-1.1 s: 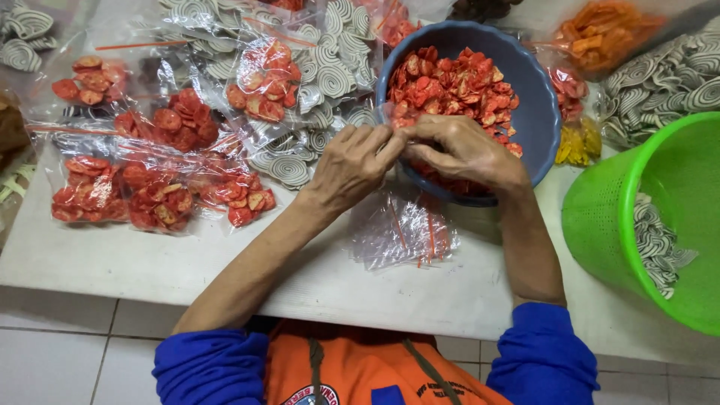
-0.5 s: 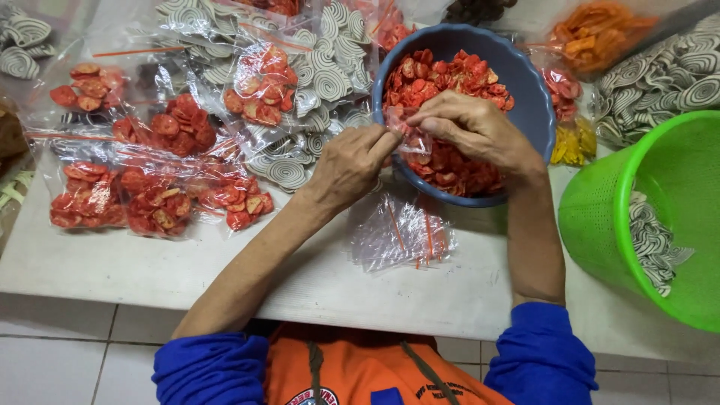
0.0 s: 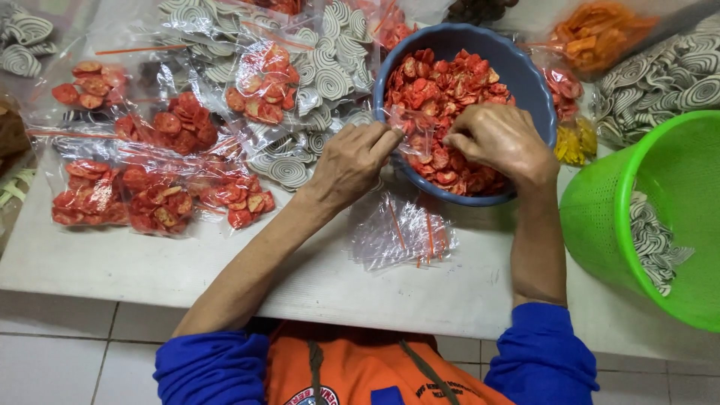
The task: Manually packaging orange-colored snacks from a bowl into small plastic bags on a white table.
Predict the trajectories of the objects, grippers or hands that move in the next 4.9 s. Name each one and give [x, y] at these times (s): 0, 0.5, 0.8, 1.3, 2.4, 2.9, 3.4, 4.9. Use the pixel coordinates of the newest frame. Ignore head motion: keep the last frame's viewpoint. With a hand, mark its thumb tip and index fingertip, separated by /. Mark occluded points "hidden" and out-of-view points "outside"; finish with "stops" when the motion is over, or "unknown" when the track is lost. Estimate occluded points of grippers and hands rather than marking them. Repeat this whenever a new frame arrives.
small clear plastic zip bag: [409, 133] [411, 135] [410, 135] [411, 139] [389, 170] [383, 179] [395, 154] [404, 149]
left hand: [395, 156]/[396, 136] [396, 154]/[397, 138] [397, 155]/[398, 136] [398, 150]/[398, 141] [396, 133]/[396, 140] [401, 142]/[399, 143] [391, 130]/[391, 123] [397, 140]/[396, 133]
right hand: [452, 142]/[456, 141] [449, 150]/[448, 146] [462, 123]/[463, 123] [426, 129]/[430, 123] [402, 144]/[401, 156] [385, 161]/[402, 173] [440, 119]/[424, 110] [450, 119]/[448, 119]

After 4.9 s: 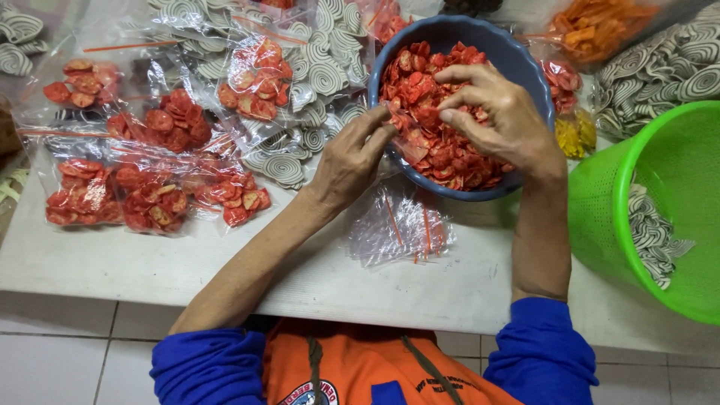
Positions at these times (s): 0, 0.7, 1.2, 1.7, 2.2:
right hand: [444, 113]/[443, 112] [410, 147]/[408, 142] [423, 145]/[401, 150] [434, 124]/[423, 125] [443, 130]/[443, 127]

